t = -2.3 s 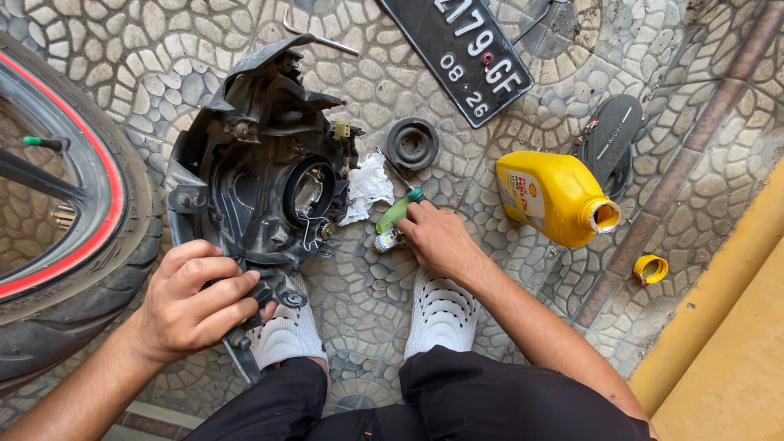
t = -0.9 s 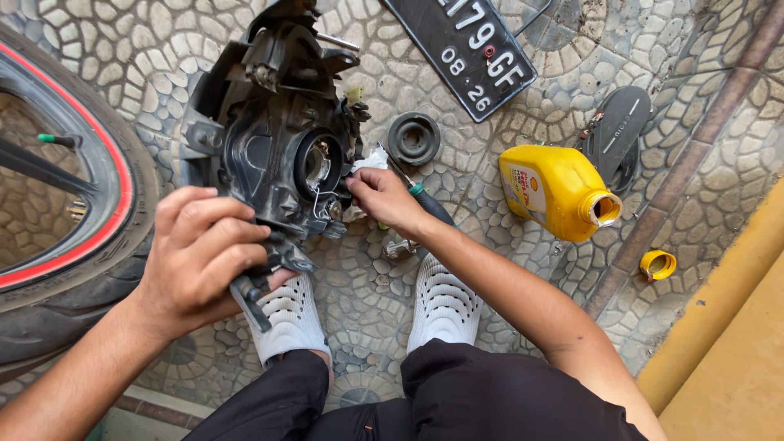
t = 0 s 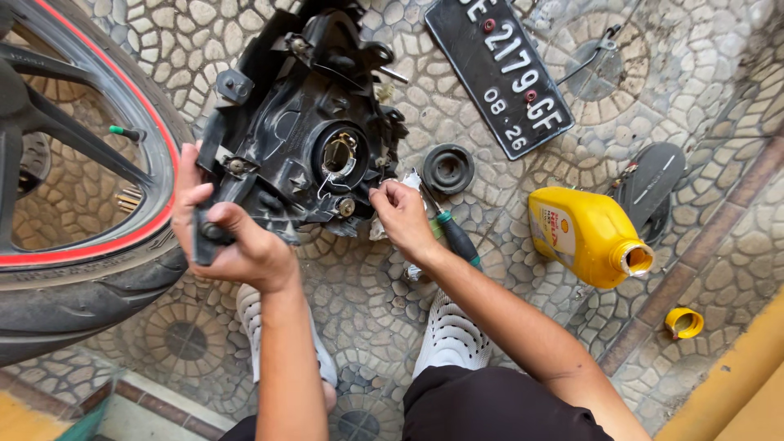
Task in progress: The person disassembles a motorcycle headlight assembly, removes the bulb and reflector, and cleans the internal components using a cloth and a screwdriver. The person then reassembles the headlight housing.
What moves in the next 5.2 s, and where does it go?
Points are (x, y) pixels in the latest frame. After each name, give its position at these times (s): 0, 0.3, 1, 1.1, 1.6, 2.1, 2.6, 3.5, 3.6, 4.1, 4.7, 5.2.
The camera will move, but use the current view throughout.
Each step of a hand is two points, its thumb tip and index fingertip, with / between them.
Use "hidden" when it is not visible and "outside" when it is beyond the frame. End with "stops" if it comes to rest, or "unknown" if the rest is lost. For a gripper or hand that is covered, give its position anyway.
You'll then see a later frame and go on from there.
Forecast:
black motorcycle headlight assembly: (300, 135) (312, 132) (391, 188) (389, 196) hidden (385, 228) hidden hidden hidden hidden hidden hidden
left hand: (212, 202)/(207, 184) (166, 227)/(171, 175) (80, 397)/(120, 262) (67, 413)/(115, 273) outside/(105, 384) outside unknown
right hand: (370, 189)/(382, 210) (397, 209)/(401, 230) (454, 277)/(447, 284) (459, 276)/(451, 281) (480, 272)/(474, 257) (490, 255)/(483, 241) (544, 223)/(574, 167) unknown

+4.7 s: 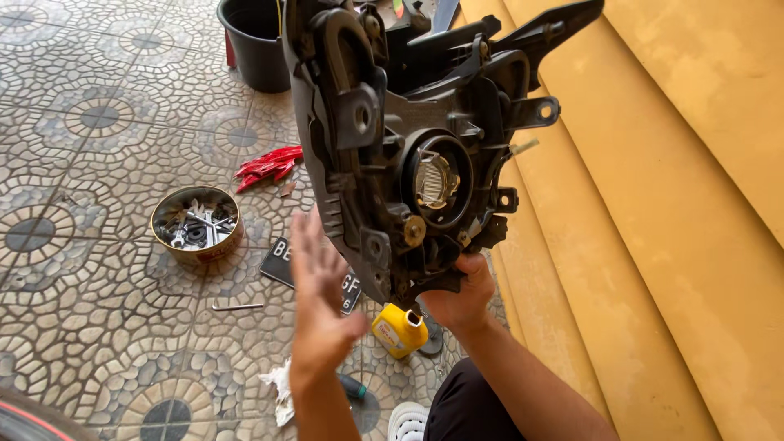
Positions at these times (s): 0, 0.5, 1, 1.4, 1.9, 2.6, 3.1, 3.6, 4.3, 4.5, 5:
black motorcycle headlight assembly: (416, 147) (377, 175) (377, 181) (351, 200) (360, 199) (357, 203) (361, 202) (330, 223) (315, 219) (294, 217) (305, 230)
left hand: (365, 312)/(305, 201) (408, 311)/(391, 264) (385, 309)/(362, 267) (363, 333)/(339, 282) (358, 335)/(348, 288) (383, 332)/(285, 282) (377, 333)/(327, 288) (347, 340)/(339, 310) (349, 331)/(334, 306) (352, 323)/(330, 303) (353, 299)/(225, 312)
right hand: (459, 255)/(428, 224) (429, 271)/(426, 248) (430, 276)/(428, 223) (415, 256)/(435, 207) (422, 265)/(446, 216) (431, 246)/(432, 203) (418, 254)/(425, 205) (387, 278)/(409, 219) (390, 266)/(416, 203) (378, 275)/(390, 240) (358, 298)/(353, 268)

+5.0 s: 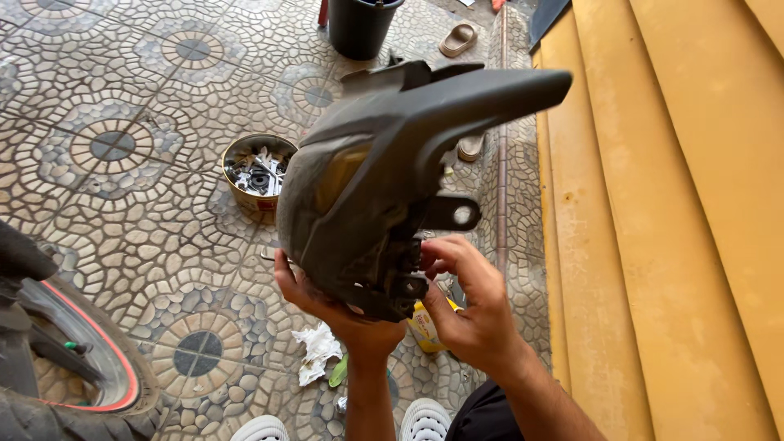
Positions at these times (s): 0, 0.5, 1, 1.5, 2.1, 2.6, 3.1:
black motorcycle headlight assembly: (374, 196) (401, 173) (404, 180) (397, 189) (401, 214) (414, 203) (448, 211)
left hand: (407, 277)/(281, 265) (421, 308)/(334, 231) (351, 280)/(327, 248) (334, 274)/(368, 237) (289, 316)/(309, 255) (301, 324)/(316, 261) (343, 378)/(308, 297)
right hand: (416, 279)/(419, 247) (437, 255)/(439, 232) (440, 253)/(443, 228) (439, 259)/(440, 239) (461, 290)/(443, 270) (481, 269)/(469, 256) (526, 290)/(518, 274)

